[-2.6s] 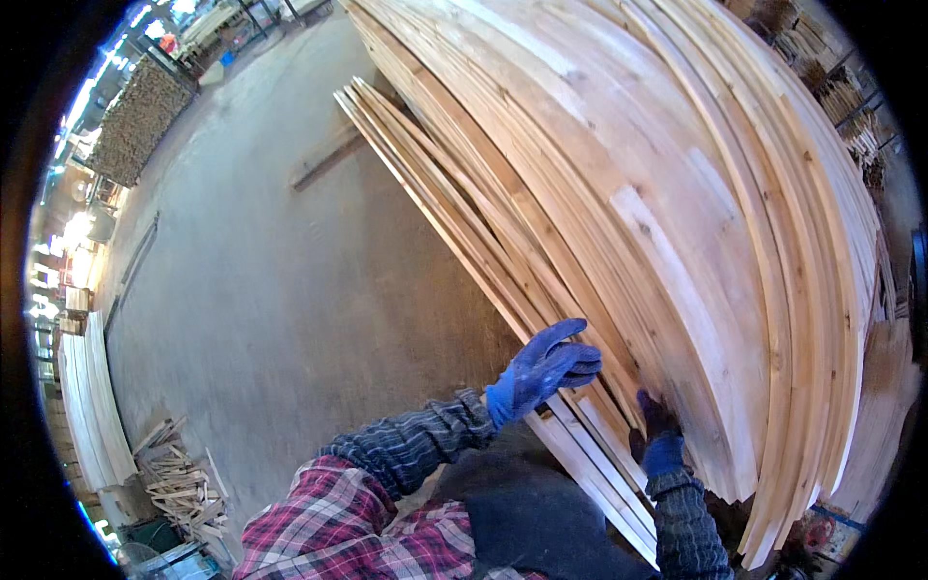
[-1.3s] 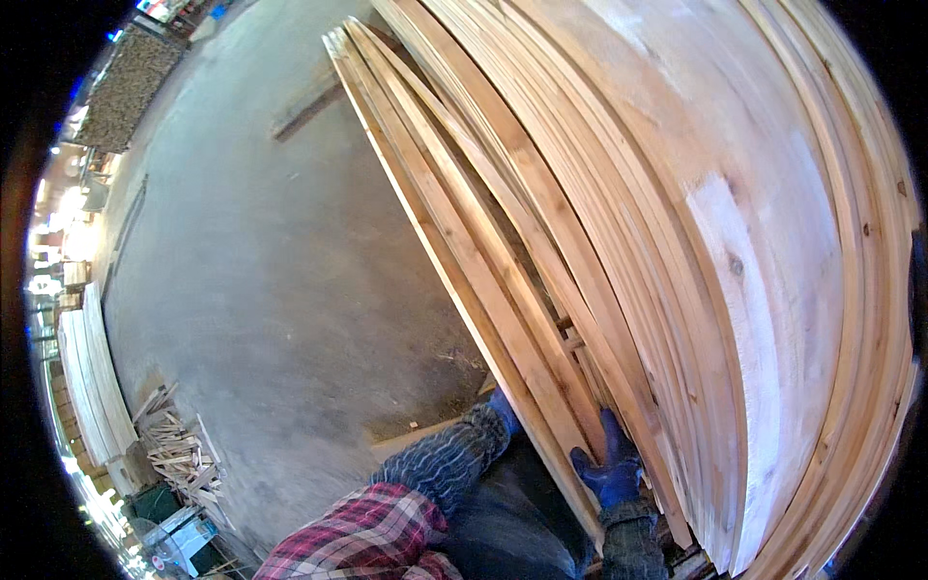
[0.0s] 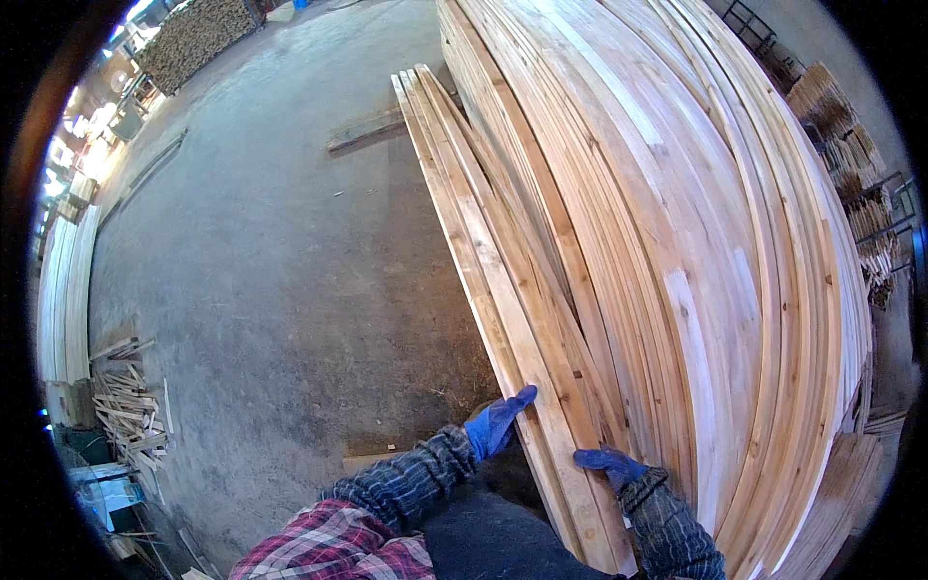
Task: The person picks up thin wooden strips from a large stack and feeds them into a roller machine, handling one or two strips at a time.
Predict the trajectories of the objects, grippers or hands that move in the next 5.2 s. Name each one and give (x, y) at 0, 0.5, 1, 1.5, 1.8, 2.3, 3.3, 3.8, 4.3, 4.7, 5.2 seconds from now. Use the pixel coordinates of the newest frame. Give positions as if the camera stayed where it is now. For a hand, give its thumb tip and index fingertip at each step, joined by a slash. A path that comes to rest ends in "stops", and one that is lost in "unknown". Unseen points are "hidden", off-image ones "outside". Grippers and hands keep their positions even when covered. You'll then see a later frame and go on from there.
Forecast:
bundle of thin wooden strips: (500, 312) (505, 302) (496, 307) (489, 323) (498, 318) (514, 316) (511, 299) (507, 314) (497, 325) (505, 335) (521, 341)
left hand: (532, 390)/(544, 403) (518, 375)/(539, 375) (496, 367)/(542, 375) (501, 367)/(534, 369) (520, 363)/(544, 367) (531, 353)/(557, 368) (493, 318)/(558, 312) (515, 359)/(576, 366) (492, 372)/(569, 376) (493, 376)/(570, 376) (523, 377)/(565, 382)
right hand: (578, 452)/(569, 451) (594, 447)/(580, 457) (572, 457)/(584, 451) (581, 441)/(593, 432) (565, 462)/(591, 429) (575, 466)/(589, 428) (638, 532)/(635, 503) (554, 426)/(590, 375) (572, 455)/(587, 424) (587, 442)/(594, 412) (523, 454)/(569, 387)

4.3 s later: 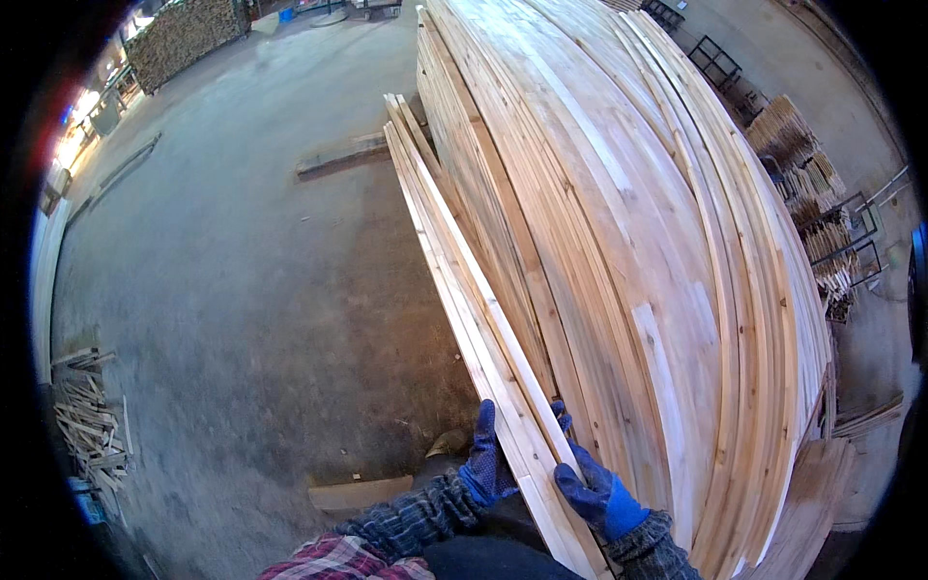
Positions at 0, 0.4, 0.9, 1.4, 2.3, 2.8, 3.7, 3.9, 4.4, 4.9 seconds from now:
bundle of thin wooden strips: (490, 355) (491, 362) (497, 367) (519, 403) (556, 569) (592, 550) (544, 480) (533, 457) (535, 469) (561, 520)
left hand: (477, 399)/(545, 402) (476, 404)/(544, 402) (502, 404)/(538, 409) (484, 412)/(498, 367) (449, 382)/(495, 359) (562, 551)/(605, 525) (530, 479)/(575, 458) (546, 521)/(589, 504) (499, 433)/(551, 413) (590, 436)/(600, 411)
right hand: (557, 472)/(565, 444) (568, 460)/(570, 434) (505, 476)/(543, 413) outside/(615, 542) outside (593, 571)/(626, 551) outside (562, 557)/(594, 528) outside/(612, 562) (560, 554)/(593, 524)

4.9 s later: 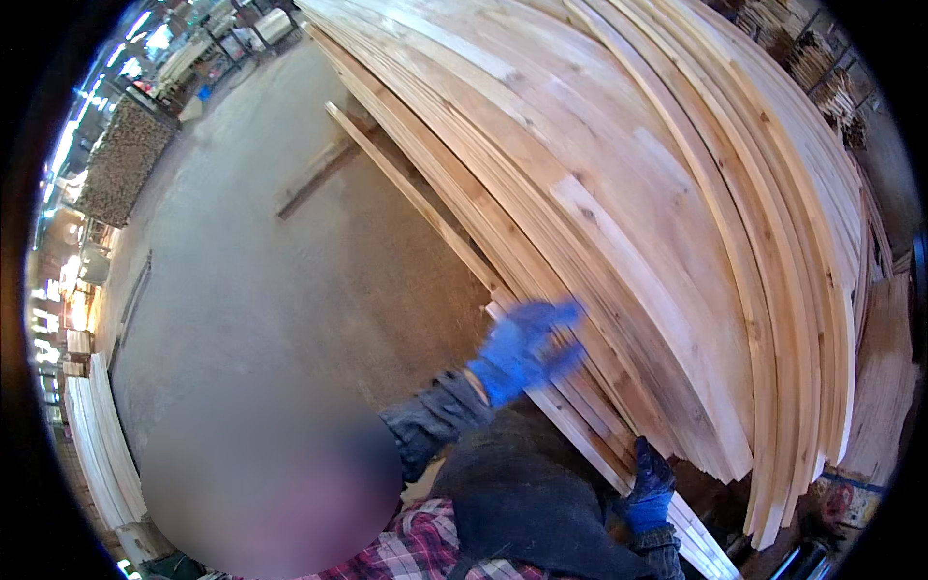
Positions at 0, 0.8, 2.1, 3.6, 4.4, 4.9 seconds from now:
bundle of thin wooden strips: (602, 447) (679, 538) hidden hidden hidden hidden
bundle of thin wooden strips: (457, 246) (494, 291) (438, 275) (547, 313) (483, 243) (464, 239)
left hand: (576, 348)/(578, 316) (532, 314)/(541, 320) (495, 302)/(498, 311) (483, 210)/(509, 213) (504, 256)/(511, 266) (548, 386)/(564, 388)
right hand: (612, 485)/(639, 443) (649, 541)/(675, 531) (675, 526)/(688, 511) (677, 460)/(674, 449) (601, 427)/(619, 403) (525, 349)/(529, 315)

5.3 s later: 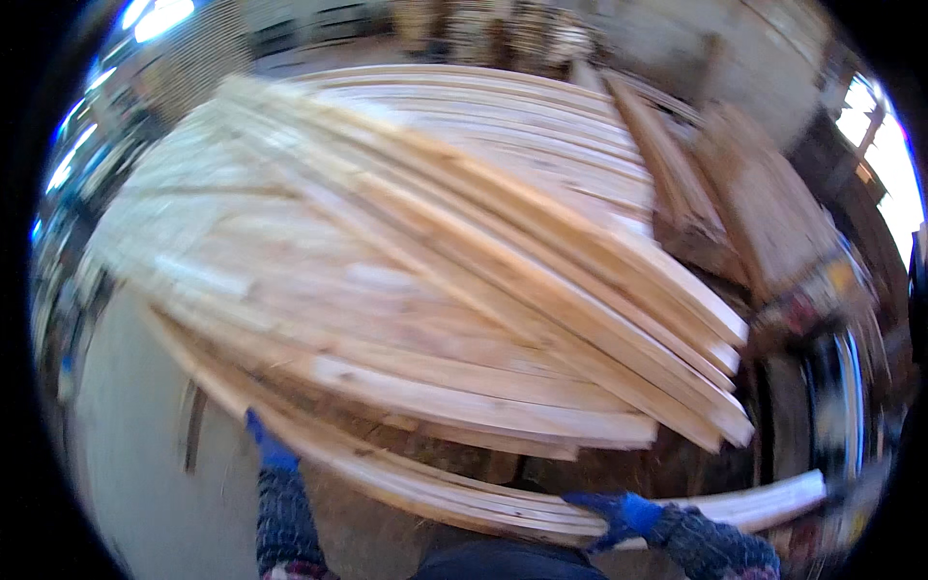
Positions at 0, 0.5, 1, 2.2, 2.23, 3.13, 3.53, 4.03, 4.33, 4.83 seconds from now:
bundle of thin wooden strips: (420, 493) (625, 517) (648, 499) (624, 501) (622, 499) (706, 495) (652, 503) stops
bundle of thin wooden strips: hidden hidden hidden (490, 491) (490, 491) (490, 491) (331, 461) (274, 398) (278, 399) (312, 410)
left hand: (251, 415)/(273, 400) (276, 489)/(302, 445) (475, 504)/(501, 475) (601, 525)/(616, 472) (592, 523)/(606, 471) (584, 526)/(596, 472) (319, 394)/(320, 384) (295, 353)/(291, 340) (289, 342)/(300, 339) (274, 354)/(287, 347)
right hand: (587, 548)/(569, 496) (671, 514)/(664, 487) (670, 496)/(666, 472) (655, 509)/(647, 475) (662, 506)/(656, 473) (639, 453)/(636, 421) (651, 424)/(640, 416) (631, 449)/(641, 430) (648, 420)/(649, 403) (635, 436)/(645, 420)

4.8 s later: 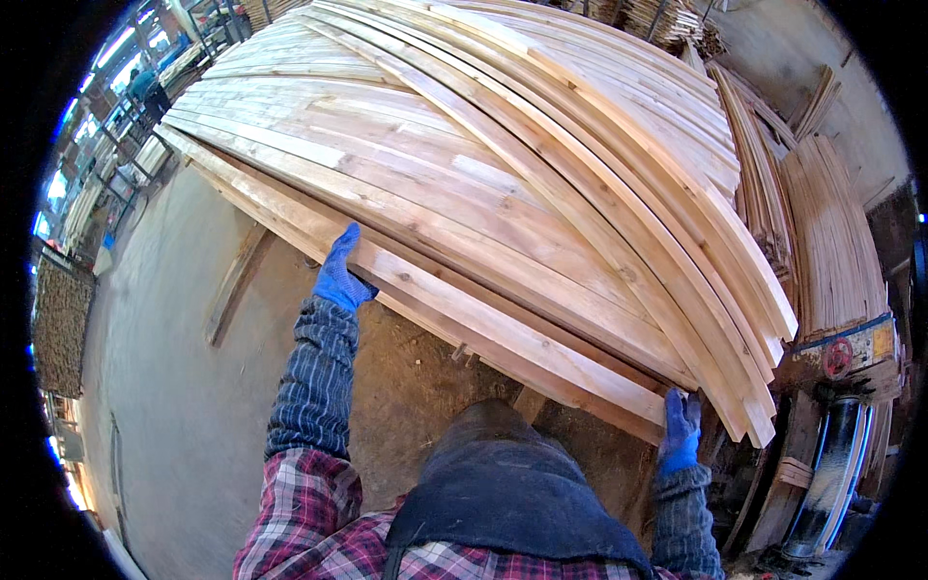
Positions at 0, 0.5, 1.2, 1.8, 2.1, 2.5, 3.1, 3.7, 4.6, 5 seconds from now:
bundle of thin wooden strips: (392, 278) (328, 279) (290, 273) (408, 333) (573, 416) (689, 469) (738, 483) (686, 492) (688, 479) (824, 469)
left hand: (351, 229)/(363, 229) (349, 245)/(364, 237) (484, 360)/(485, 345) (248, 256)/(278, 245) (294, 288)/(330, 274) (407, 372)/(431, 353) (592, 491)/(601, 466) (562, 472)/(588, 428) (543, 454)/(568, 412) (603, 391)/(611, 362)
right hand: (672, 401)/(682, 391) (625, 415)/(632, 368) (389, 333)/(383, 293) (568, 474)/(555, 413) (630, 478)/(626, 440) (703, 487)/(706, 451) (680, 482)/(690, 444) (672, 491)/(682, 458) (654, 483)/(666, 446) (751, 452)/(747, 438)

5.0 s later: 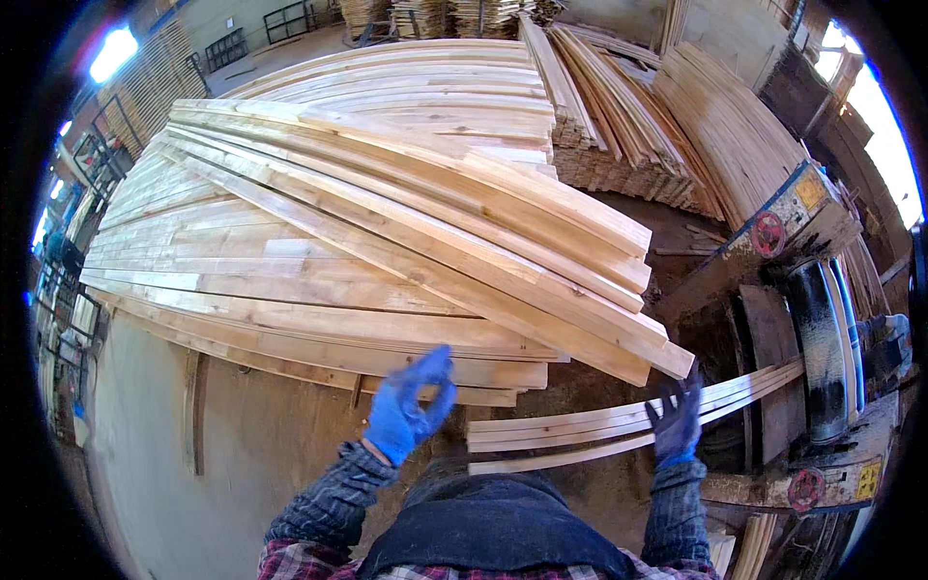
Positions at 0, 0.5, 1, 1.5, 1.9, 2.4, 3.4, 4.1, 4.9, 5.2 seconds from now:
bundle of thin wooden strips: (392, 249) (373, 241) (336, 221) (305, 243) (353, 241) (353, 237) (352, 280) (350, 258) (287, 246) (293, 251)
left hand: (456, 392)/(452, 362) (409, 260)/(359, 236) (356, 237)/(357, 222) (338, 258)/(341, 240) (327, 237)/(369, 221) (332, 235)/(367, 227) (312, 255)/(346, 252) (317, 252)/(355, 246) (363, 329)/(388, 312) (374, 351)/(387, 314)
right hand: (692, 383)/(686, 369) (685, 357)/(675, 340) (682, 336)/(665, 319) (685, 324)/(665, 344) (649, 374)/(677, 376) (568, 313)/(554, 253) (618, 341)/(649, 303) (589, 318)/(582, 285) (286, 292)/(298, 263) (308, 325)/(323, 273)

